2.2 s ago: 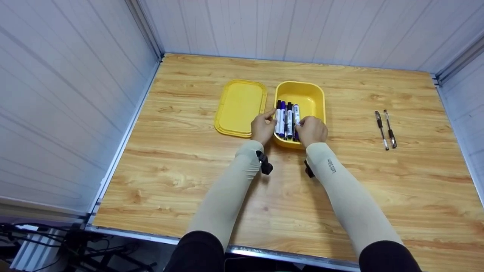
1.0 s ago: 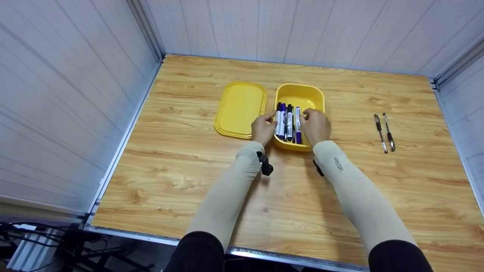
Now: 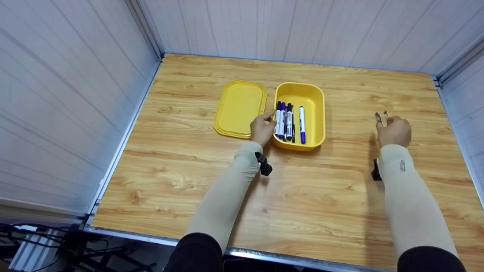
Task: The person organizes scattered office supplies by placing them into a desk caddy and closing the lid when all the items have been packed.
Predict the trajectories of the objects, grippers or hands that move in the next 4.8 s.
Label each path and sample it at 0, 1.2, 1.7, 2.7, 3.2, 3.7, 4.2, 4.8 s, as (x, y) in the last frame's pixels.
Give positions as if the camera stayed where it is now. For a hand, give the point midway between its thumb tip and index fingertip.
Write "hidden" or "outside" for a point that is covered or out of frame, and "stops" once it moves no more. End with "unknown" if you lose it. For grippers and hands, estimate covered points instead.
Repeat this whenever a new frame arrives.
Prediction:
clear pen with black cap: (380, 124) (379, 130) (374, 128) (355, 117) (348, 116) (347, 116) (340, 117) (332, 116)
right hand: (379, 119) (375, 133) (370, 128) (351, 119) (346, 117) (344, 116) (337, 117) (330, 118)

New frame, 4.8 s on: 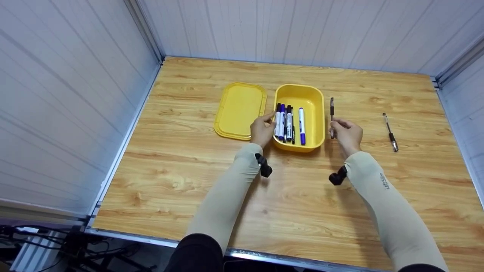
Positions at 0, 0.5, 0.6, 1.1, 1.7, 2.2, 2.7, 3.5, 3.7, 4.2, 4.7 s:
clear pen with black cap: (332, 118) (325, 118) (325, 118) (322, 118) (315, 117) (306, 120) (303, 123) (299, 126) (298, 125) stops
right hand: (329, 119) (323, 119) (322, 119) (319, 119) (312, 118) (302, 120) (301, 123) (295, 128) (294, 128) stops

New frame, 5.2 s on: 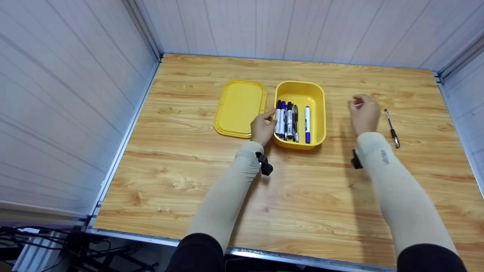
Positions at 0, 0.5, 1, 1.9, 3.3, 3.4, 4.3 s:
clear pen with black cap: (392, 128) (392, 127) (394, 130) (371, 122) (341, 112) (338, 112) (325, 112)
right hand: (349, 97) (393, 129) (389, 134) (367, 125) (338, 116) (335, 115) (323, 115)

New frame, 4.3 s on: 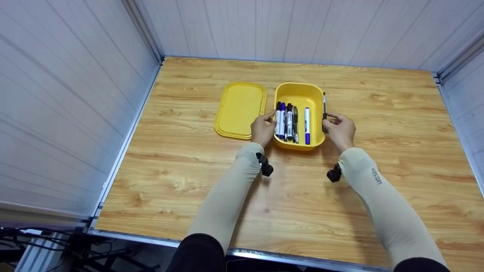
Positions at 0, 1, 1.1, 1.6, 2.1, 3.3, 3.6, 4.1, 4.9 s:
clear pen with black cap: (324, 113) (317, 111) (316, 112) (305, 116) (303, 119) (299, 124) stops
right hand: (323, 116) (314, 115) (313, 116) (303, 117) (300, 121) (295, 127) (295, 127) (304, 113) (320, 111)

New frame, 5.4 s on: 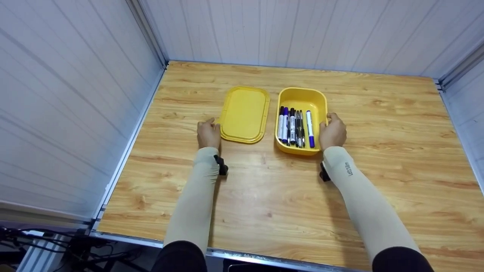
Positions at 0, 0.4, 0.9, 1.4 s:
yellow plastic lid: (244, 114) (243, 115) (238, 126) (237, 132)
left hand: (215, 120) (215, 127) (212, 142) (210, 148)
right hand: (322, 117) (323, 117) (324, 116) (306, 96)

